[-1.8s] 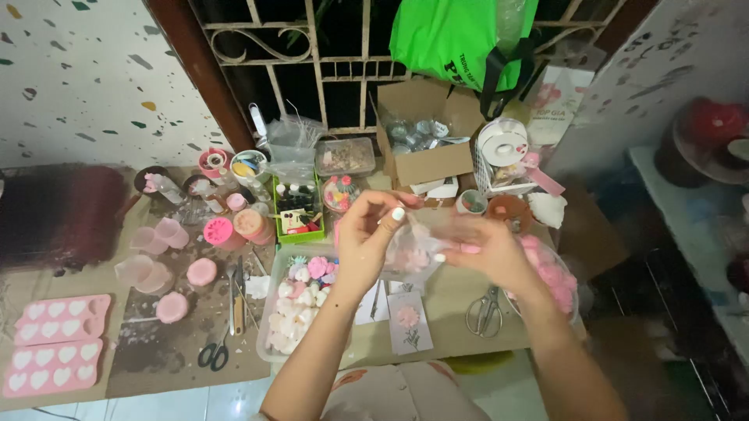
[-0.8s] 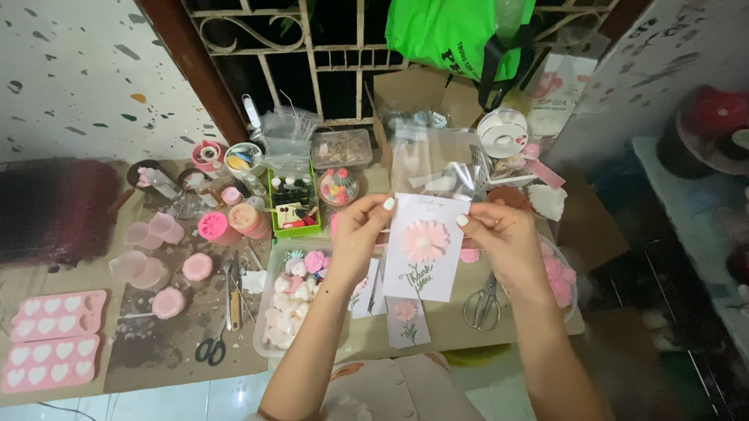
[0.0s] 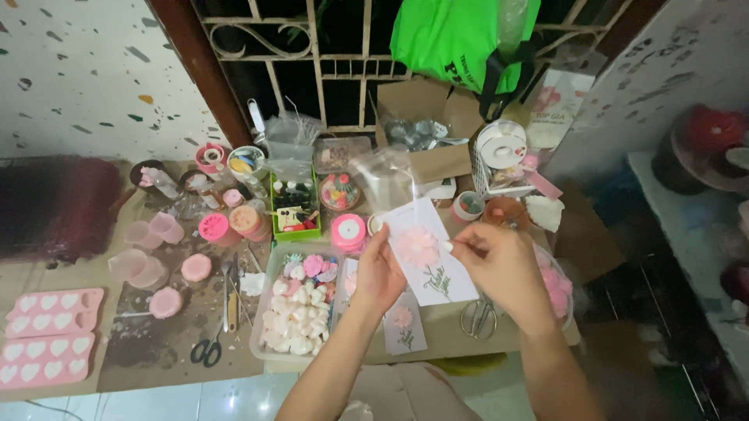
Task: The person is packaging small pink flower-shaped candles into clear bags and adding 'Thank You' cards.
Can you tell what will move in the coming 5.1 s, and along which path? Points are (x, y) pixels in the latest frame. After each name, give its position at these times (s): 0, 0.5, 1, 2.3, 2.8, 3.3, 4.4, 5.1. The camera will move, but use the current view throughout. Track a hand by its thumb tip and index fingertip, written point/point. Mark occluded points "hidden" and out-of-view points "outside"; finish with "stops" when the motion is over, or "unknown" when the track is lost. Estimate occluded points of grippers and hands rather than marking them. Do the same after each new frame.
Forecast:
bagged Thank You card with pink flower candle: (424, 251) (422, 250) (413, 259) (419, 264) (418, 266) (417, 270) (419, 261) (425, 251)
left hand: (383, 227)/(406, 218) (384, 220)/(399, 234) (388, 223)/(398, 230) (387, 222)/(397, 242) (389, 224)/(400, 243) (393, 226)/(401, 245) (383, 218)/(399, 228) (389, 234)/(392, 250)
right hand: (453, 249)/(458, 247) (458, 252)/(460, 252) (464, 229)/(457, 224) (462, 245)/(460, 240) (467, 244)/(462, 239) (459, 247)/(460, 240) (449, 254)/(442, 250) (467, 248)/(455, 241)

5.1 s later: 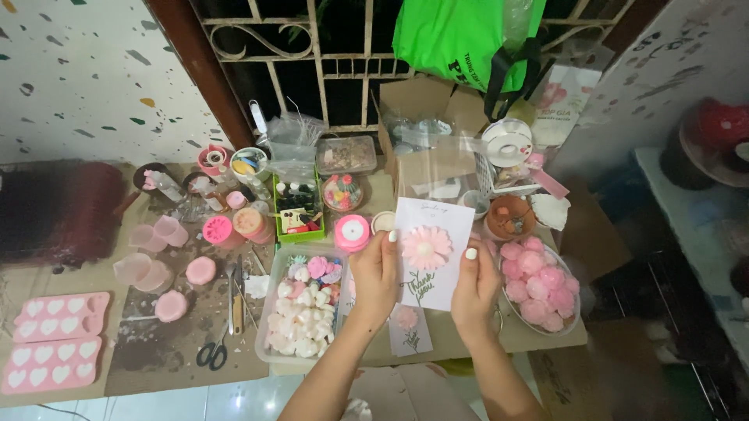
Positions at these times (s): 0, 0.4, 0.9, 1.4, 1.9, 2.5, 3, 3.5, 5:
bagged Thank You card with pink flower candle: (427, 253) (431, 247) (415, 274) (437, 307) (447, 278) (451, 275) (459, 273) (473, 287) (456, 274)
left hand: (390, 237)/(394, 252) (386, 241)/(377, 227) (407, 248)/(407, 211) (428, 291)/(440, 226) (441, 290)/(458, 257) (442, 288)/(454, 243) (445, 287)/(460, 249) (455, 289)/(474, 251) (456, 229)/(460, 198)
right hand: (471, 249)/(458, 242) (466, 252)/(458, 247) (442, 259)/(445, 240) (456, 238)/(457, 225) (471, 250)/(475, 245) (462, 261)/(469, 247) (470, 265)/(476, 252) (524, 251)/(533, 243) (491, 254)/(485, 244)

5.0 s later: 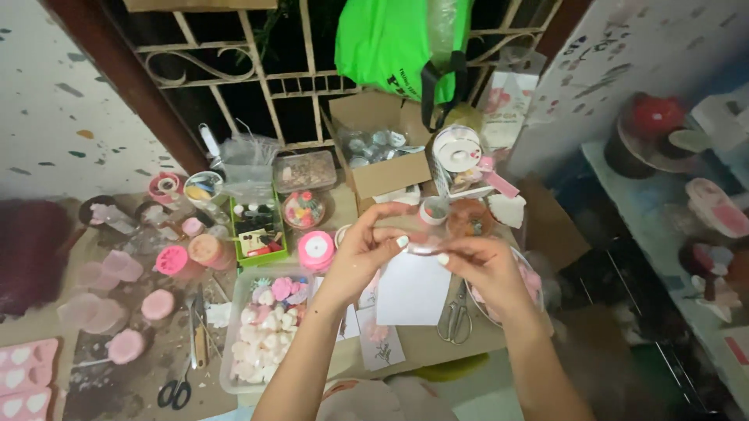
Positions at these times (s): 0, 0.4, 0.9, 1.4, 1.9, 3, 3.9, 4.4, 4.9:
bagged Thank You card with pink flower candle: (412, 287) (401, 273) (407, 280) (411, 277) (414, 268) (418, 257) (428, 255) (427, 251) (428, 259)
left hand: (405, 242)/(407, 211) (378, 238)/(383, 232) (373, 244)/(380, 238) (366, 249)/(378, 244) (373, 241)/(378, 236) (409, 246)/(385, 202) (418, 256)/(427, 234) (414, 260)/(421, 234) (404, 270)/(415, 251)
right hand: (445, 263)/(439, 253) (438, 250)/(433, 239) (456, 251)/(447, 243) (467, 259)/(464, 256) (471, 256)/(464, 254) (475, 240)/(469, 236) (478, 229)/(475, 224) (481, 241)/(486, 193) (447, 276)/(477, 213)

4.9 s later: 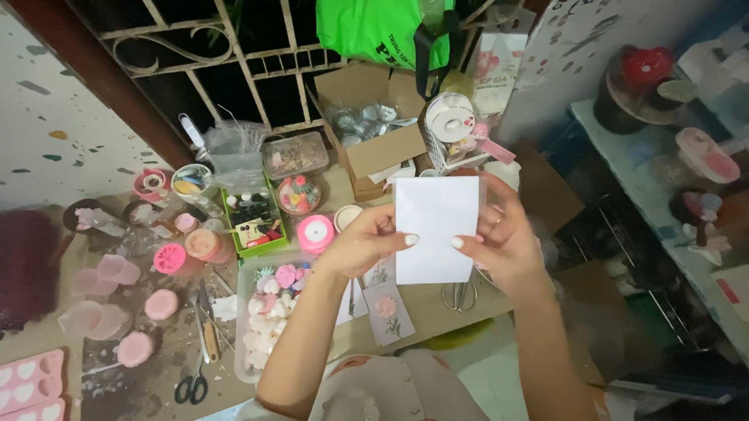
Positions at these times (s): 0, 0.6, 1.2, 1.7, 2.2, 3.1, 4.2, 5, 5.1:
bagged Thank You card with pink flower candle: (435, 229) (426, 261) (426, 259) (381, 226) (405, 263) (383, 245) stops
left hand: (412, 243)/(421, 223) (421, 256)/(451, 239) (382, 247)/(400, 245) (338, 227)/(353, 223) (345, 308)/(339, 299) (454, 282)/(453, 271) (353, 301)/(353, 279) (343, 299)/(344, 280) (345, 297)/(345, 278)
right hand: (457, 244)/(482, 178) (468, 245)/(463, 233) (460, 213)/(464, 224) (474, 195)/(463, 198) (406, 271)/(406, 267) (497, 221)/(472, 203) (417, 0)/(418, 0) outside outside

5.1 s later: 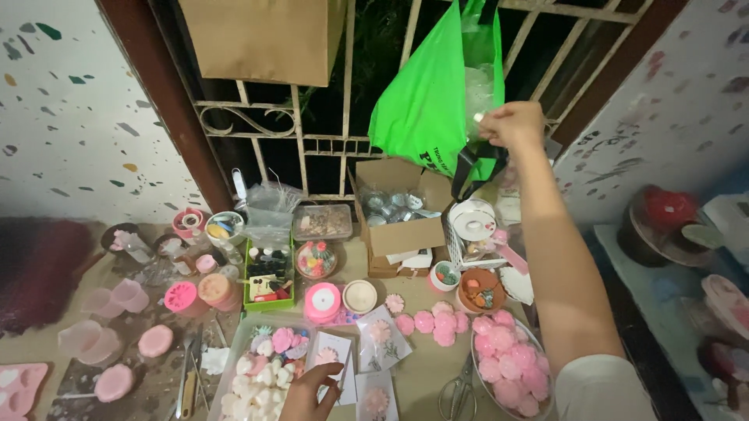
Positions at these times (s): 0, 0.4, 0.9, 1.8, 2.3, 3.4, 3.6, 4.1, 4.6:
bagged Thank You card with pink flower candle: (382, 338) (382, 338) (382, 338) (382, 338) (382, 338) (379, 351) (402, 347) (435, 365) (435, 365)
clear cellophane bag: (482, 99) (524, 109) (392, 331) (371, 356) (336, 373) outside outside (284, 415) (299, 401)
bagged Thank You card with pink flower candle: (370, 357) (370, 357) (370, 357) (370, 357) (370, 357) (370, 357) (411, 337) (444, 343) (444, 343)
left hand: (334, 388)/(339, 367) (343, 376)/(347, 366) (375, 340)/(379, 338) (384, 381)/(375, 350) (339, 354)/(335, 349) (262, 384)/(265, 389) (263, 381)/(267, 381) (278, 374)/(275, 375) (296, 381)/(300, 373)
right hand: (482, 124)/(486, 121) (570, 90)/(561, 94) (427, 316)/(419, 304) (404, 337)/(395, 329) (410, 330)/(405, 324) (396, 362)/(399, 359) (422, 363)/(428, 356) (460, 370)/(462, 363) (378, 391)/(376, 368)

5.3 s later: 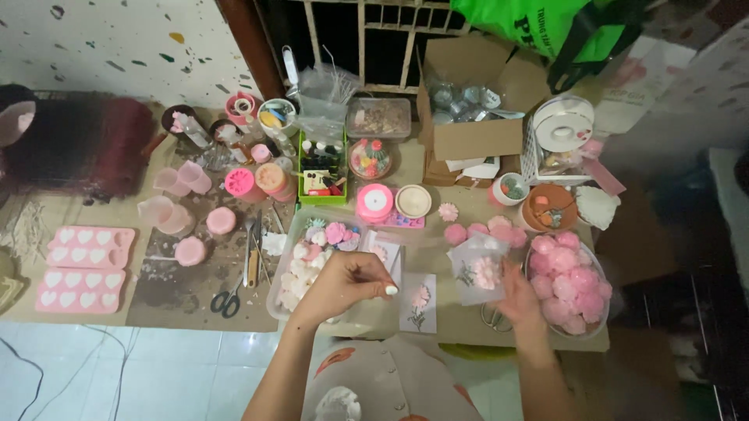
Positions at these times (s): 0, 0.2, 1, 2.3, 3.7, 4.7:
Thank You card with pink flower candle: (480, 272) (498, 245) (510, 257) (463, 277) (473, 272) (466, 259)
clear cellophane bag: (380, 275) (404, 273) (410, 300) (429, 300) (462, 269) (465, 232)
left hand: (387, 289)/(385, 286) (400, 299)/(399, 293) (416, 292)/(416, 288) (443, 254)/(448, 247) (481, 241)/(481, 239) (451, 235)/(456, 227)
right hand: (517, 265)/(496, 259) (517, 255)/(517, 229) (535, 261)/(527, 206) (485, 270)/(470, 238) (484, 260)/(485, 247) (567, 200)/(518, 209)

